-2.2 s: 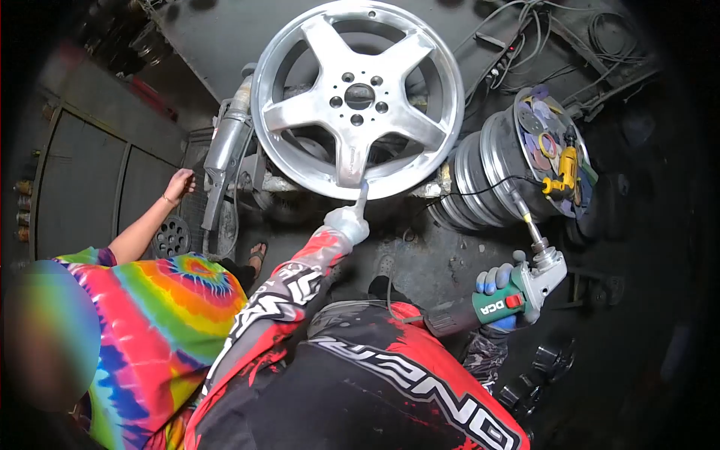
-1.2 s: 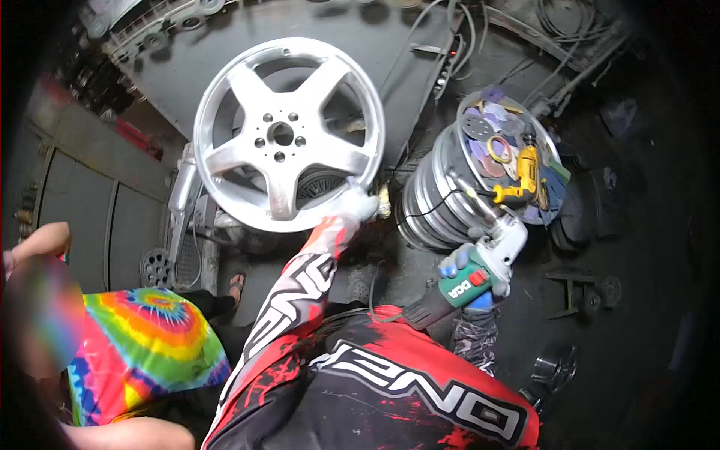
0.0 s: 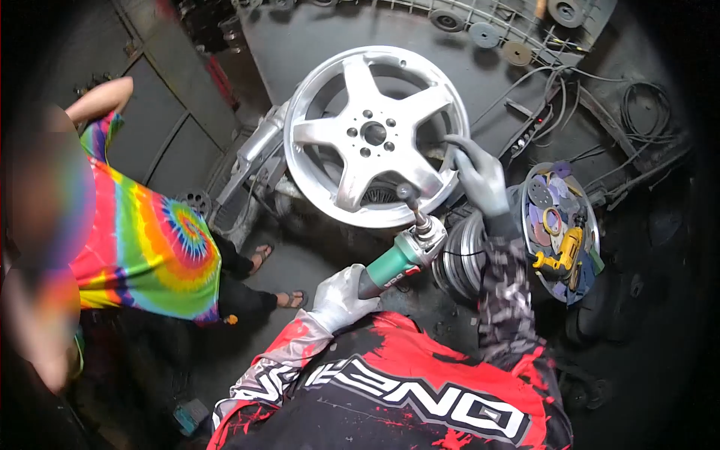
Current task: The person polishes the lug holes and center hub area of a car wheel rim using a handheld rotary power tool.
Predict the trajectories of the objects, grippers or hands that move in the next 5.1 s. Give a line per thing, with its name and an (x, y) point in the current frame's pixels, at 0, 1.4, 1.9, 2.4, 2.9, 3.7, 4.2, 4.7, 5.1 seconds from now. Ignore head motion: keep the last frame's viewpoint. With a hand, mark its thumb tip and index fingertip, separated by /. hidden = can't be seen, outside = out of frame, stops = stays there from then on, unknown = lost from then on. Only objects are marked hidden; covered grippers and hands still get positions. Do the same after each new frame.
green and silver angle grinder: (403, 254) (304, 209) (293, 205) (329, 176) (410, 179) (403, 184) (379, 144) (368, 137) (400, 156)
left hand: (376, 300)/(364, 270) (299, 259)/(291, 238) (288, 256)/(280, 235) (318, 230)/(319, 208) (380, 238)/(391, 190) (379, 189)/(396, 184) (374, 149)/(397, 152) (371, 148)/(388, 152) (390, 219)/(411, 199)
right hand: (459, 152)/(450, 136) (392, 163)/(394, 153) (365, 151)/(367, 148) (326, 180)/(359, 160) (414, 199)/(407, 169) (386, 215)/(411, 174) (366, 172)/(393, 136) (360, 174)/(390, 141) (385, 185)/(395, 155)

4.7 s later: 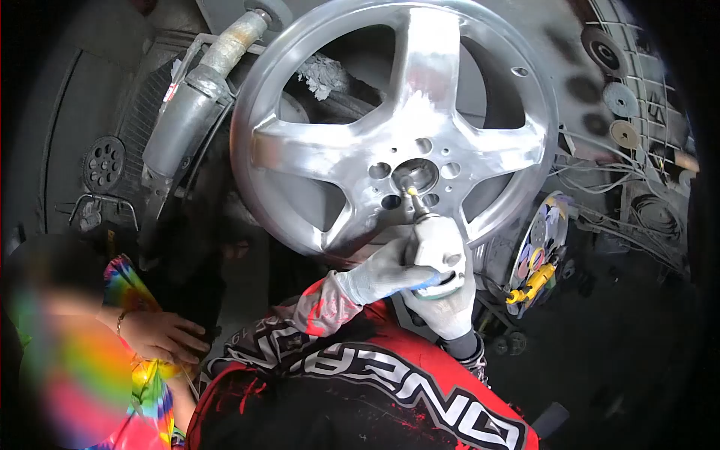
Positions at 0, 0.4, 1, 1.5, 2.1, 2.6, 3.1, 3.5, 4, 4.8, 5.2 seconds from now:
green and silver angle grinder: (436, 256) (494, 375) (376, 346) (278, 344) (252, 336) (239, 339) (230, 337) (228, 341) (131, 320) stops
yellow power drill: (539, 279) (539, 279) (539, 279) (539, 279) (539, 279) (539, 279) (534, 271) (538, 278) (552, 297) (514, 344) (475, 334)
left hand: (434, 272)/(445, 246) (433, 360)/(452, 314) (362, 361)/(334, 344) (255, 368)/(307, 371) (257, 371)/(280, 356) (267, 363)/(259, 348) (253, 354)/(250, 342) (249, 350)/(219, 358) (327, 321)/(305, 318) (523, 333)/(521, 314) (488, 283)/(487, 289)
right hand: (400, 282)/(452, 228) (445, 348)/(470, 316) (406, 360)/(411, 327) (404, 357)/(404, 339) (422, 359)/(420, 343) (512, 312)/(513, 307) (525, 273)/(516, 265) (530, 278)/(522, 272) (534, 302)/(530, 288) (488, 352)/(486, 330) (449, 360)/(468, 330)

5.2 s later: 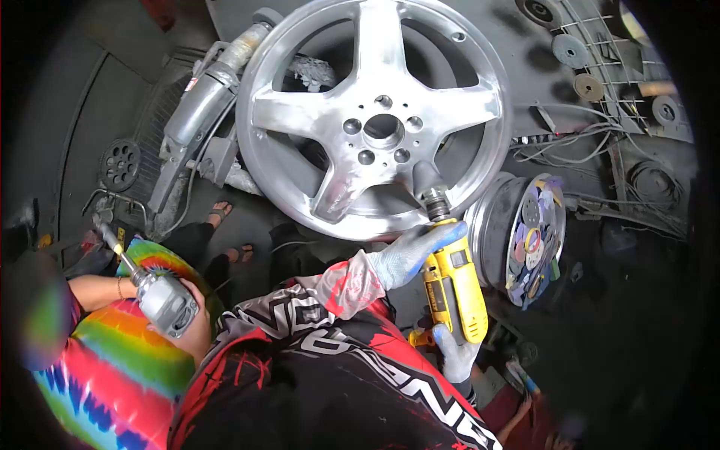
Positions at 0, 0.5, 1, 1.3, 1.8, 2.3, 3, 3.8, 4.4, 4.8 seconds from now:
yellow power drill: (452, 278) (422, 231) (418, 216) (416, 208) (418, 208) (443, 204) (443, 175) (478, 280) (470, 271) (456, 249)
left hand: (460, 223)/(465, 239) (423, 190)/(438, 214) (419, 175)/(439, 203) (417, 171)/(440, 203) (418, 173)/(440, 204) (438, 159)/(462, 193) (433, 137)/(463, 167) (498, 234)/(502, 242) (493, 248)/(487, 243) (468, 208)/(471, 217)
right hand: (434, 327)/(455, 296) (405, 288)/(449, 251) (406, 283)/(452, 245) (404, 277)/(452, 240) (406, 276)/(453, 238) (426, 290)/(479, 238) (432, 244)/(478, 199) (447, 358)/(475, 316) (437, 343)/(469, 293) (439, 329)/(474, 279)

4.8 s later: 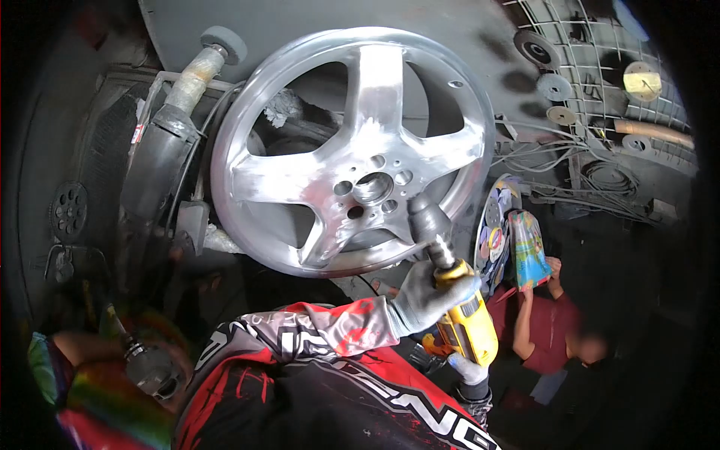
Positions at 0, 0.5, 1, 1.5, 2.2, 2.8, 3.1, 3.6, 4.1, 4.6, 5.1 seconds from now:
yellow power drill: (464, 313) (443, 263) (430, 251) (432, 297) (390, 275) (395, 288) (385, 277) (380, 282) (390, 275) (421, 320) (472, 335)
left hand: (473, 284)/(471, 283) (418, 202)/(441, 222) (403, 186)/(439, 216) (411, 238)/(442, 260) (360, 214)/(406, 240) (369, 226)/(408, 251) (356, 215)/(402, 238) (354, 218)/(397, 244) (363, 216)/(393, 237) (418, 272)/(432, 286) (482, 319)/(485, 313)
right hand: (448, 357)/(465, 309) (431, 319)/(461, 263) (422, 302)/(457, 247) (421, 338)/(459, 288) (384, 323)/(423, 267) (388, 333)/(427, 278) (381, 324)/(422, 268) (377, 332)/(418, 272) (381, 323)/(411, 271) (407, 357)/(430, 316) (471, 358)/(476, 330)

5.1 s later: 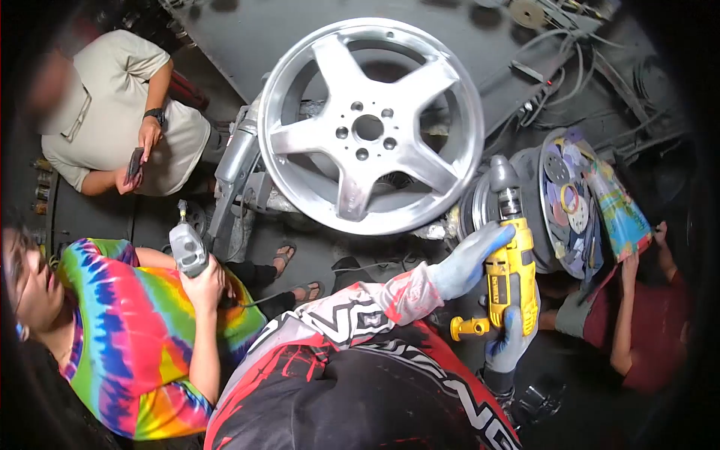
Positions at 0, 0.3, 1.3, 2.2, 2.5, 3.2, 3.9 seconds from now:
yellow power drill: (510, 270) (535, 270) (570, 238) (573, 225) (581, 212) (580, 200) (586, 202)
left hand: (505, 228)/(522, 234) (496, 342)/(502, 304) (593, 240)/(575, 209) (590, 207)/(576, 195) (596, 205)/(583, 193) (590, 206)/(576, 187) (596, 211)/(587, 186)
right hand: (514, 308)/(526, 273) (546, 307)/(542, 282) (581, 265)/(573, 244) (582, 253)/(576, 248) (586, 244)/(580, 237) (579, 243)/(572, 239) (572, 253)/(573, 240)

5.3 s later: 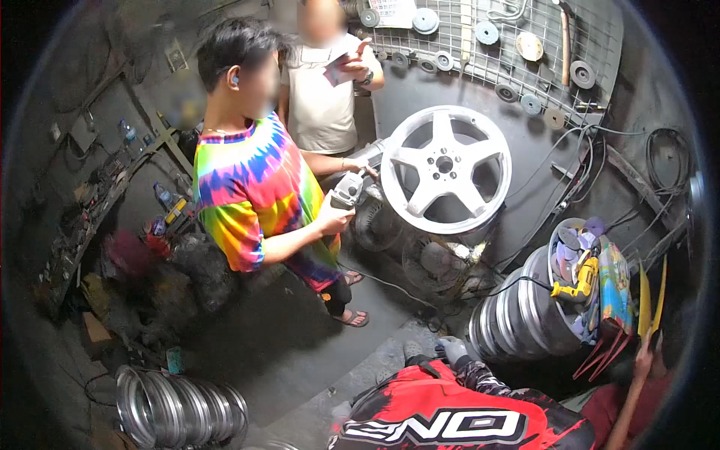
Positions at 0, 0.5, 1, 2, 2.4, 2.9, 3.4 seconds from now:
white paper slip: (341, 70) (341, 70) (341, 70) (341, 70) (341, 70) (386, 181) (370, 222)
left hand: (354, 402)/(350, 402) (319, 374)/(327, 379) (368, 442)/(367, 442) (334, 366)/(336, 370) (372, 263)/(374, 261) (372, 160)/(372, 161) (368, 219)/(371, 222)
right hand: (440, 337)/(436, 338) (637, 355)/(639, 342) (460, 324)/(458, 323) (423, 331)/(427, 337) (422, 167)/(418, 173) (378, 147)/(379, 148) (393, 222)/(393, 220)

